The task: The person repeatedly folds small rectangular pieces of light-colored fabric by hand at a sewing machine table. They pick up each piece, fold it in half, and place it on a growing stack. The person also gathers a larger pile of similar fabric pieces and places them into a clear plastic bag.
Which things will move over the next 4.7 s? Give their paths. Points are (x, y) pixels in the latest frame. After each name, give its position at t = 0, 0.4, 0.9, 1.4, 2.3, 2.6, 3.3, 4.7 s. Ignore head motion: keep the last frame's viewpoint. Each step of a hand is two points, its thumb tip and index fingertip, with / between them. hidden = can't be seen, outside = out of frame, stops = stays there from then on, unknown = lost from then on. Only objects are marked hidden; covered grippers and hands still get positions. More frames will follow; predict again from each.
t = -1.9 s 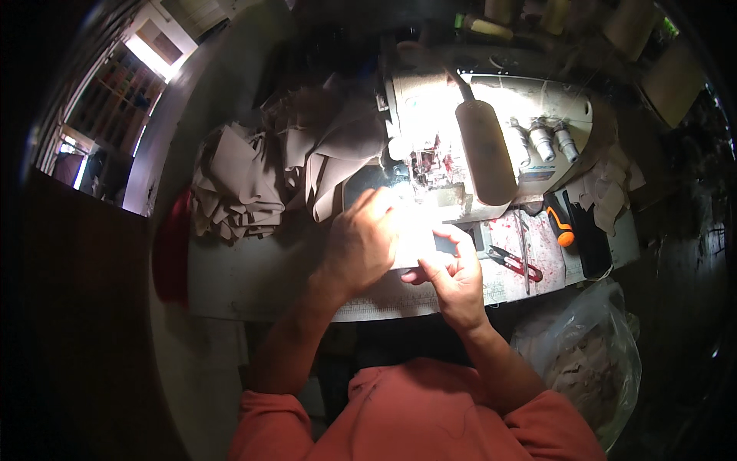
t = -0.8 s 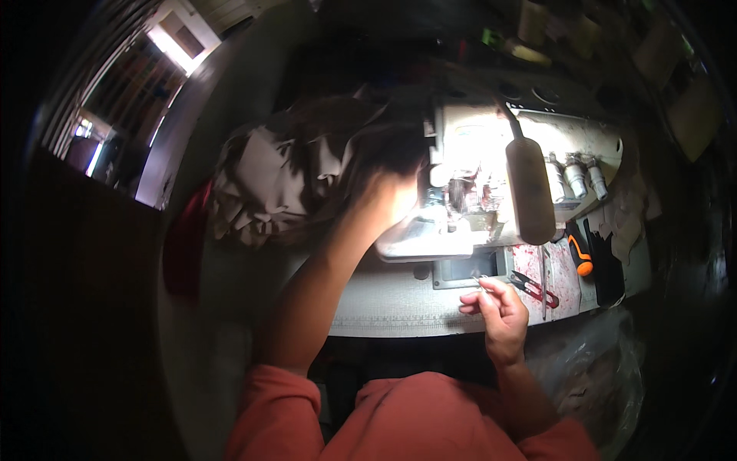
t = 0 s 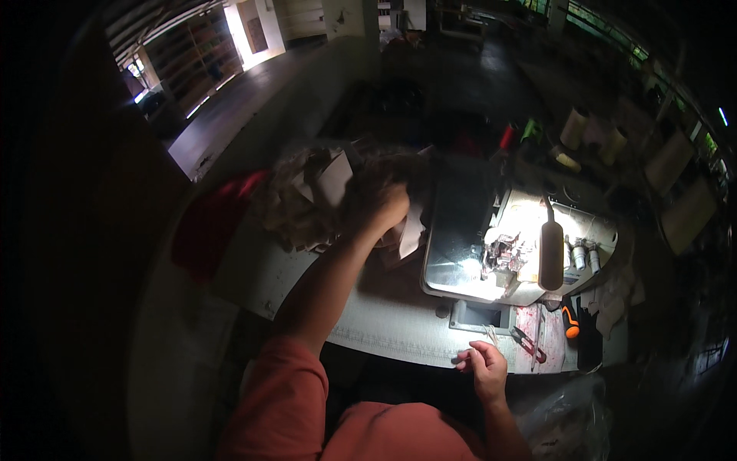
beige fabric strip: (408, 225) (392, 211) hidden hidden hidden hidden hidden hidden
stack of beige fabric strips: hidden hidden hidden (254, 403) (269, 407) (271, 417) (297, 388) (194, 428)
left hand: (397, 196)/(405, 179) (384, 183)/(394, 170) (383, 262)/(381, 228) (257, 393)/(246, 387) (270, 403)/(271, 382) (257, 425)/(266, 384) (280, 381)/(303, 332) (245, 452)/(204, 394)
right hand: (473, 351)/(469, 345) (473, 351)/(469, 345) (481, 348)/(485, 348) (484, 340)/(479, 345) (401, 391)/(401, 388) (315, 385)/(302, 381) (365, 333)/(336, 308) (173, 440)/(136, 392)

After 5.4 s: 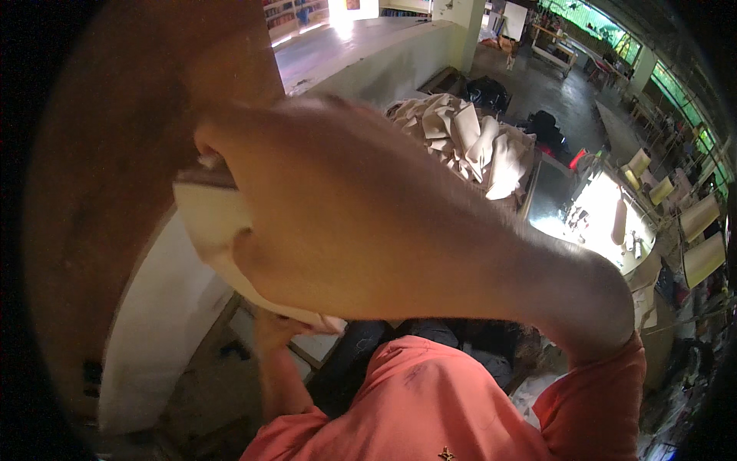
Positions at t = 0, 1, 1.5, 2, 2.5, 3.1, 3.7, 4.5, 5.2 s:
stack of beige fabric strips: (236, 254) (439, 215) (470, 260) (459, 256) (475, 256) stops
bundle of folded beige fabric pieces: (501, 159) (501, 159) (501, 159) (501, 159) (497, 156) (482, 168) (490, 162) (499, 158) (556, 100)
left hand: (332, 319)/(300, 276) (351, 289)/(361, 233) (418, 206)/(424, 186) (427, 208)/(429, 192) (469, 143)/(467, 125) (449, 141)/(449, 123) (501, 172)/(493, 160) (498, 197)/(495, 163) (592, 123)/(593, 54)
right hand: (269, 231)/(254, 168) (513, 171)/(522, 112) (544, 304)/(560, 292) (503, 306)/(517, 271) (506, 166)/(524, 149) (493, 157)/(501, 164) (499, 150)/(493, 160) (503, 158)/(501, 160) (602, 30)/(600, 18)

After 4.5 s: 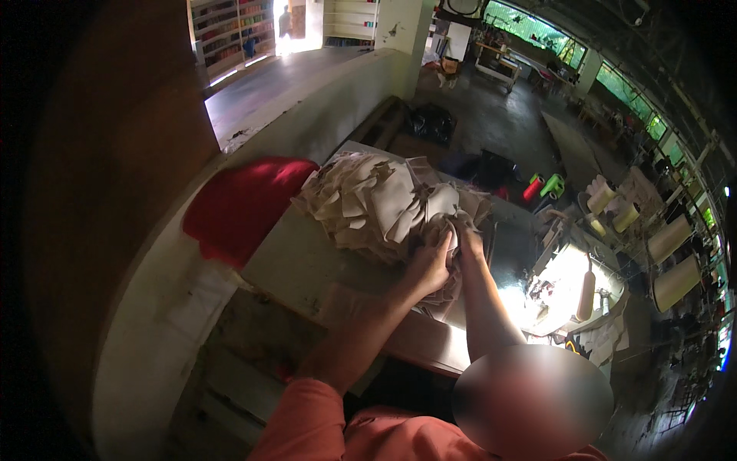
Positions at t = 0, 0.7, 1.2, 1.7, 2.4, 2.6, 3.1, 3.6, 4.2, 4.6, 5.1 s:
bundle of folded beige fabric pieces: (447, 219) (520, 199) hidden outside outside outside outside outside hidden hidden hidden
clear plastic bag: (596, 422) (596, 422) (596, 422) outside outside outside outside outside (547, 455) stops
left hand: (449, 266)/(443, 228) (569, 227)/(592, 149) unknown
right hand: (452, 217)/(450, 218) (597, 95)/(595, 74) unknown

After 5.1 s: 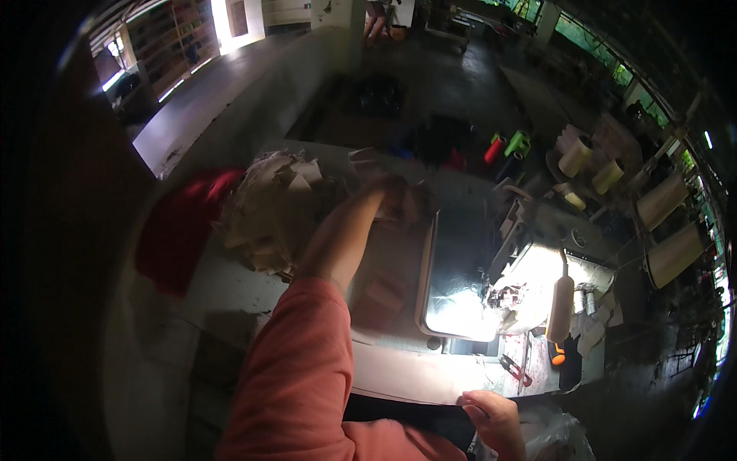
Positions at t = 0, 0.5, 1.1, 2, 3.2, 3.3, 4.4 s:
small bunch of beige fabric pieces: (397, 198) (394, 250) (380, 290) (587, 446) hidden hidden hidden
bundle of folded beige fabric pieces: (288, 202) (288, 202) (288, 202) (288, 202) (288, 202) (288, 202) (332, 219)
left hand: (394, 216)/(400, 193) (369, 241)/(381, 226) (387, 287)/(383, 275) (606, 423)/(641, 388) (558, 433)/(571, 410) (556, 433)/(567, 409) (319, 219)/(306, 179)
right hand: (461, 413)/(463, 399) (455, 427)/(457, 415) (453, 439)/(457, 426) outside (571, 458)/(579, 451) (569, 459)/(576, 451) (342, 204)/(348, 199)

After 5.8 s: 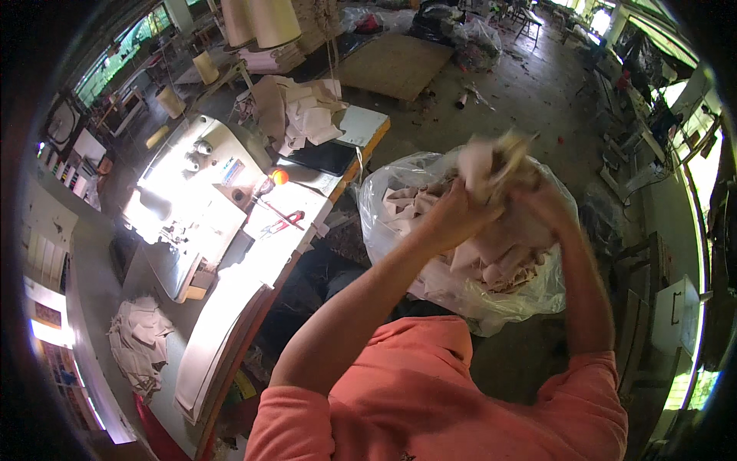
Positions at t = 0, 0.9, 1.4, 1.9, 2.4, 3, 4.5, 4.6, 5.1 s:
stack of beige fabric strips: (215, 334) (215, 334) (215, 334) (215, 334) (211, 367) stops
bundle of folded beige fabric pieces: (497, 202) (456, 222) (450, 209) hidden hidden hidden hidden hidden hidden
clear plastic bag: (466, 242) (464, 224) (459, 222) (398, 216) stops
beige fabric strip: hidden hidden hidden hidden hidden (213, 352) (222, 321) (222, 316) (217, 299)
left hand: (493, 211)/(474, 174) (395, 159)/(388, 163) (388, 190)/(376, 165) (207, 333)/(195, 323) (199, 399)/(180, 402) (234, 307)/(231, 311) (213, 303)/(194, 287) (199, 297)/(199, 284) (184, 281)/(183, 280)
right hand: (508, 184)/(514, 162) (477, 177)/(482, 174) (448, 238)/(455, 208) (321, 257)/(312, 241) (254, 325)/(224, 317) (282, 272)/(271, 260) (214, 299)/(214, 302) (212, 303)/(212, 304) (209, 291)/(211, 292)

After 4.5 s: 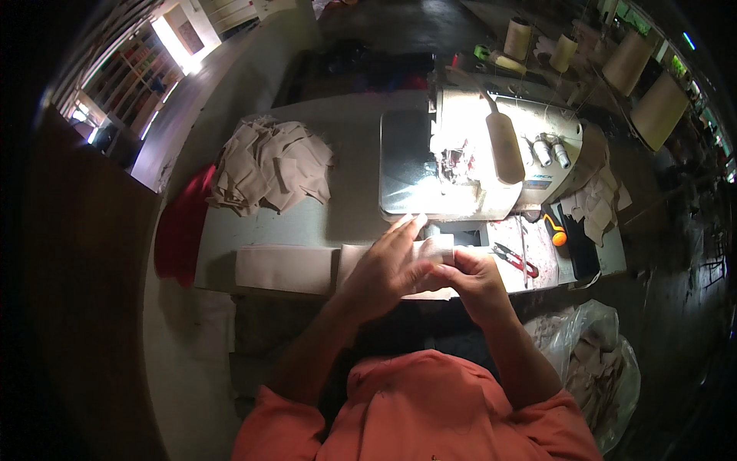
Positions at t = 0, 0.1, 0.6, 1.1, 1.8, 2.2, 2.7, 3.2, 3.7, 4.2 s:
beige fabric strip: (397, 265) (403, 263) (414, 245) (413, 226) (383, 134) (352, 161) stops
beige fabric strip: hidden hidden hidden hidden hidden (351, 269) (350, 266) (374, 269) (407, 264) (423, 228)
left hand: (436, 272)/(421, 225) (430, 252)/(426, 226) (423, 214)/(420, 209) (425, 197)/(429, 190) (405, 151)/(409, 136) (438, 264)/(428, 256) (403, 307)/(407, 291) (392, 270)/(379, 226) (430, 260)/(430, 252) (432, 205)/(425, 203)
right hand: (437, 267)/(428, 263) (432, 269)/(427, 265) (439, 254)/(434, 251) (440, 233)/(433, 223) (469, 263)/(461, 256) (476, 279)/(469, 270) (436, 266)/(442, 264) (435, 254)/(423, 258) (433, 282)/(429, 273) (435, 237)/(438, 229)

